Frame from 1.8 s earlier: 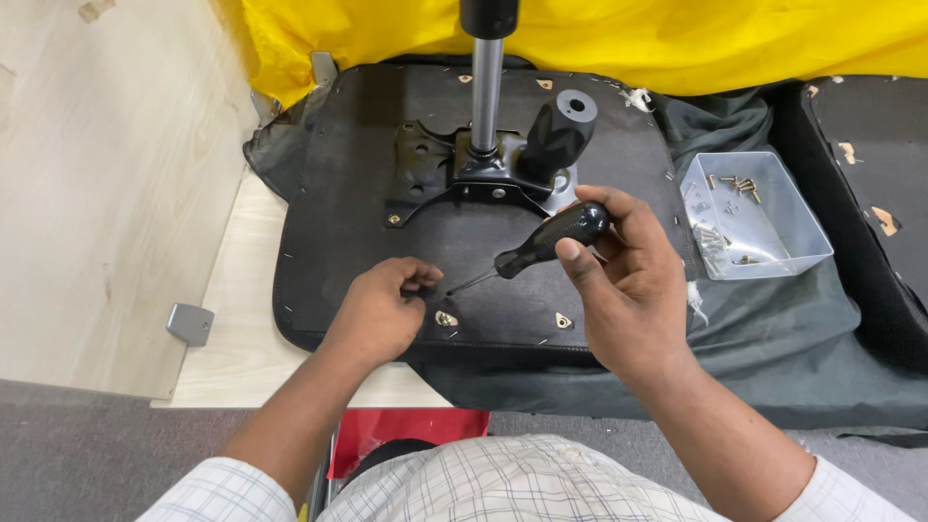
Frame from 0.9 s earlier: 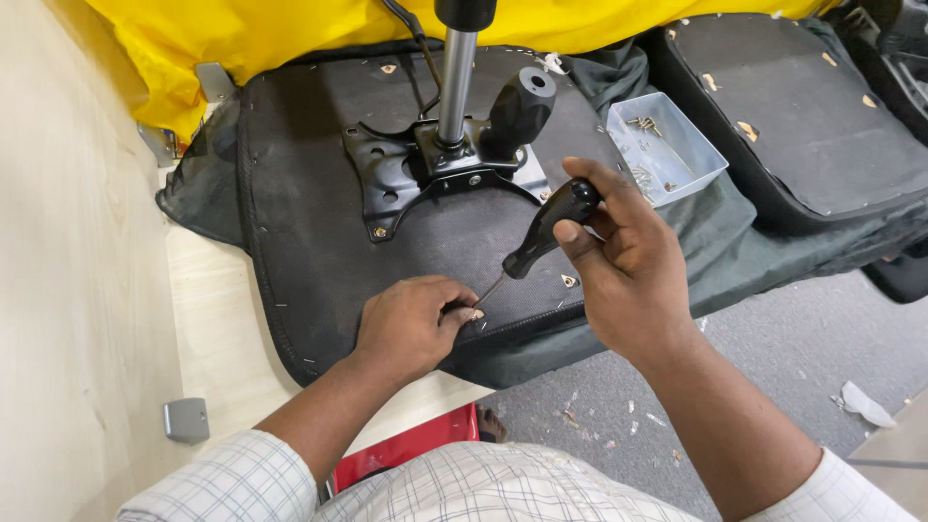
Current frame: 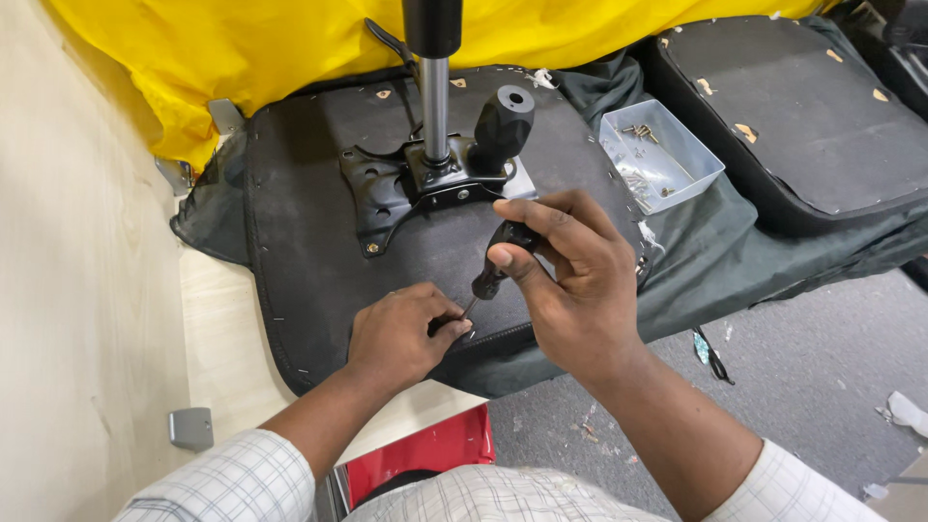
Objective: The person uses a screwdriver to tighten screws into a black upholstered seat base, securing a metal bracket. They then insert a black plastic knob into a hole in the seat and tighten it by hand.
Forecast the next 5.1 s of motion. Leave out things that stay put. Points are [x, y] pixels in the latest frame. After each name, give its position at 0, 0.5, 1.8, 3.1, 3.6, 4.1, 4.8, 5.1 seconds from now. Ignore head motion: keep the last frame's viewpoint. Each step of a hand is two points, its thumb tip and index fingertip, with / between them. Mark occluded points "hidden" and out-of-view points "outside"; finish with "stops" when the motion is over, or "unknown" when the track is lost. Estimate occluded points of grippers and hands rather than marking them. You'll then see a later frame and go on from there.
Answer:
black-handled screwdriver: [499, 262] [486, 259] [483, 275] [485, 264] [490, 269] [484, 271] [487, 266] [486, 263]
right hand: [489, 250]/[498, 206] [492, 264]/[478, 208] [480, 263]/[501, 240] [518, 248]/[518, 222] [528, 240]/[521, 222] [502, 259]/[523, 222] [527, 256]/[513, 219] [520, 249]/[523, 205]

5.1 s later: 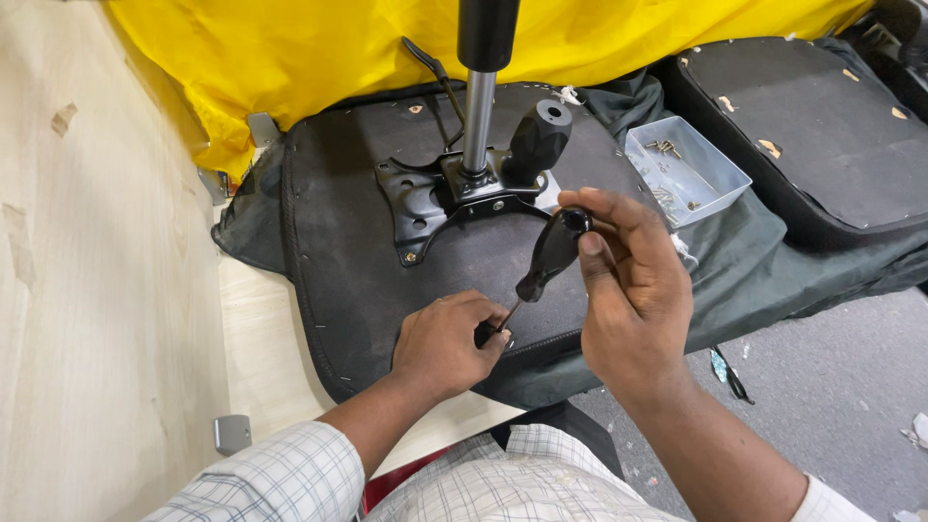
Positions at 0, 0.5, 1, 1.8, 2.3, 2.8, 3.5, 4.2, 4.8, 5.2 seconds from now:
right hand: [582, 246]/[584, 205] [553, 255]/[557, 218] [544, 256]/[573, 217] [539, 244]/[568, 207] [570, 240]/[589, 196] [569, 244]/[573, 210] [545, 241]/[575, 203] [545, 263]/[569, 216] [553, 235]/[580, 208] [546, 230]/[576, 198]

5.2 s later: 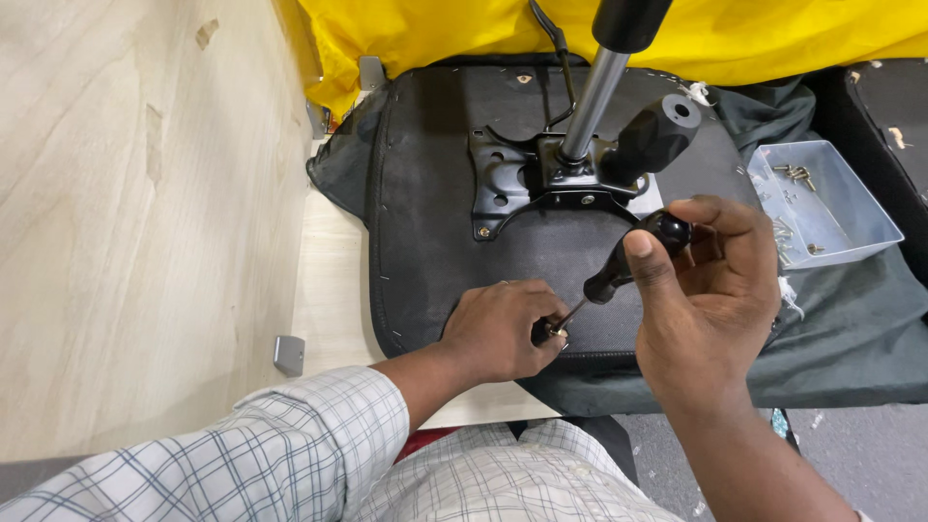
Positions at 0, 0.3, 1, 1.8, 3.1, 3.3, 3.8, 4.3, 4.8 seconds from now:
black-handled screwdriver: [618, 267] [611, 263] [625, 259] [621, 270] [636, 274] [634, 277] [629, 272] [621, 277] [632, 274]
right hand: [636, 236]/[680, 208] [633, 247]/[656, 213] [663, 253]/[694, 208] [631, 236]/[662, 206] [658, 244]/[699, 219] [661, 259]/[686, 231] [620, 264]/[681, 225] [625, 251]/[669, 223] [653, 254]/[682, 215]

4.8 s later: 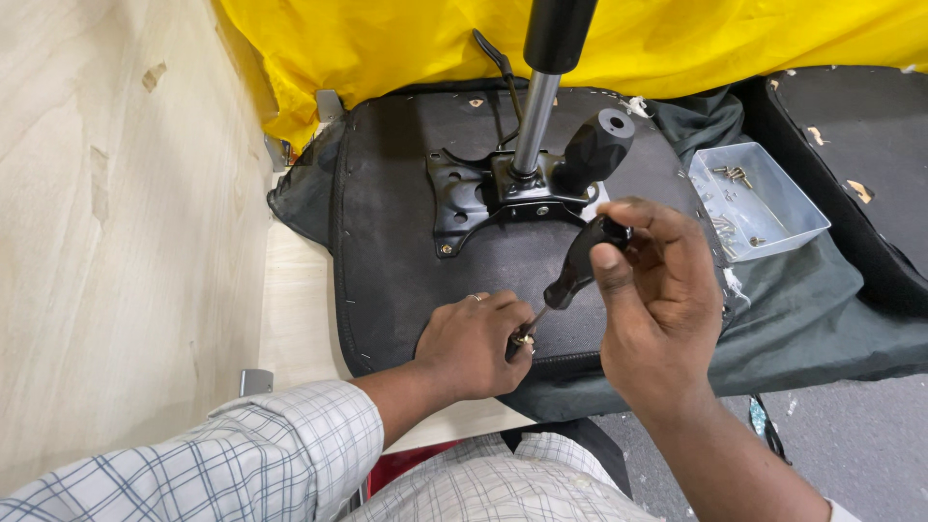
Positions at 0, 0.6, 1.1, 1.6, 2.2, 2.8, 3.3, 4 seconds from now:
black-handled screwdriver: [577, 268] [580, 270] [570, 270] [569, 272] [572, 278] [579, 287] stops
right hand: [593, 248]/[615, 211] [616, 264]/[623, 227] [591, 260]/[610, 223] [569, 258]/[611, 223] [606, 265]/[625, 225] [599, 275]/[631, 246] [592, 273]/[635, 241] [600, 278]/[644, 245]

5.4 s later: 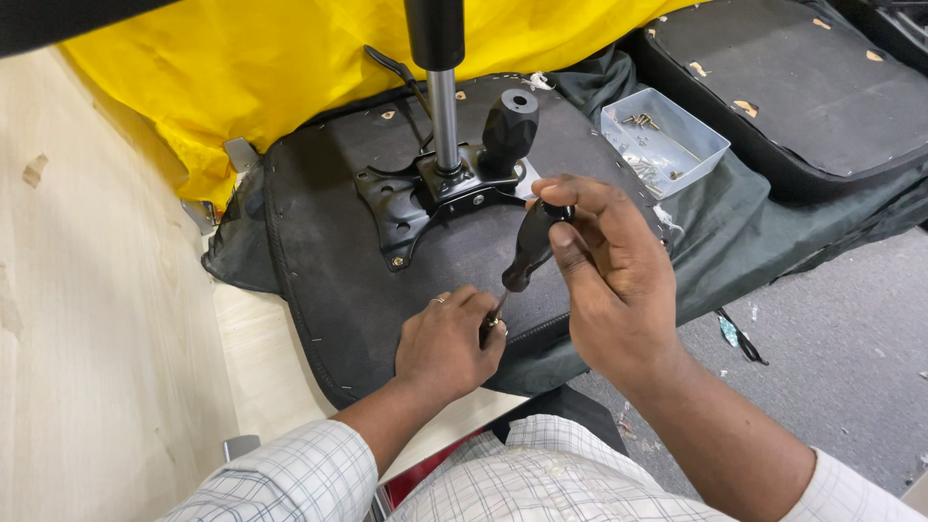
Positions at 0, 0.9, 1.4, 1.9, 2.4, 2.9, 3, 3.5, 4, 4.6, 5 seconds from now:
left hand: [498, 329]/[485, 320] [511, 321]/[500, 318] [519, 319]/[490, 324] [517, 315]/[502, 308] [508, 309]/[504, 301] [513, 318]/[498, 305] [509, 316]/[507, 305] [514, 322]/[493, 318] [503, 326]/[502, 316] [516, 331]/[494, 326] [511, 331]/[495, 322]
right hand: [552, 239]/[551, 203] [529, 248]/[549, 210] [533, 244]/[554, 205] [540, 246]/[554, 206] [552, 240]/[549, 193] [540, 236]/[554, 206] [556, 235]/[562, 192] [550, 235]/[546, 201] [554, 247]/[548, 206] [520, 251]/[545, 205] [513, 258]/[535, 214]

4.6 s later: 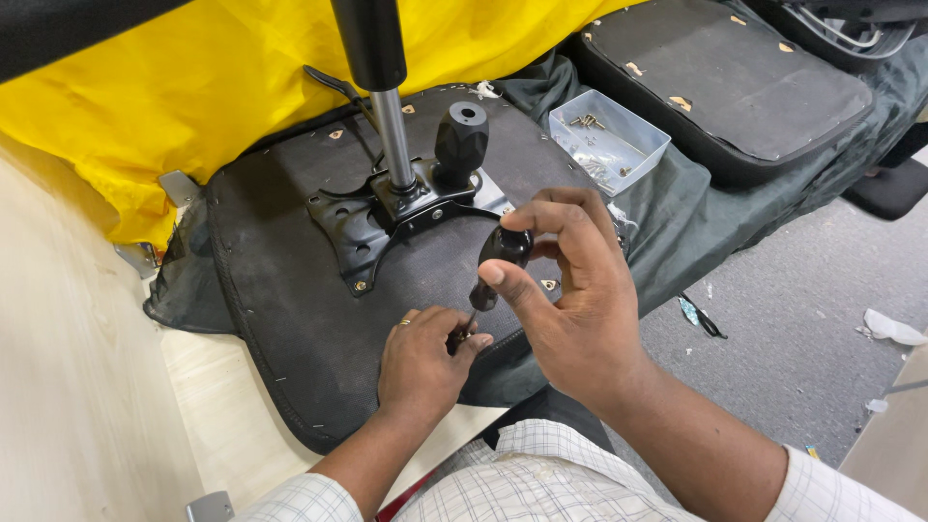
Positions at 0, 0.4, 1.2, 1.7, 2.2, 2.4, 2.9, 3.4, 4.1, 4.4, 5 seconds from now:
black-handled screwdriver: [492, 270] [485, 272] [487, 269] [488, 276] [475, 279] [482, 271] stops
left hand: [491, 343]/[469, 340] [486, 344]/[469, 336] [479, 336]/[464, 338] [482, 334]/[470, 333] [482, 329]/[472, 328] [484, 334]/[465, 334] [478, 332]/[473, 327] stops
right hand: [486, 269]/[505, 219] [479, 277]/[496, 230] [498, 268]/[496, 234] [482, 284]/[498, 240] [477, 287]/[476, 248] [465, 280]/[494, 248] [444, 282]/[496, 248] [479, 256]/[512, 245] [460, 269]/[496, 253] [433, 276]/[483, 253] [443, 282]/[484, 250]

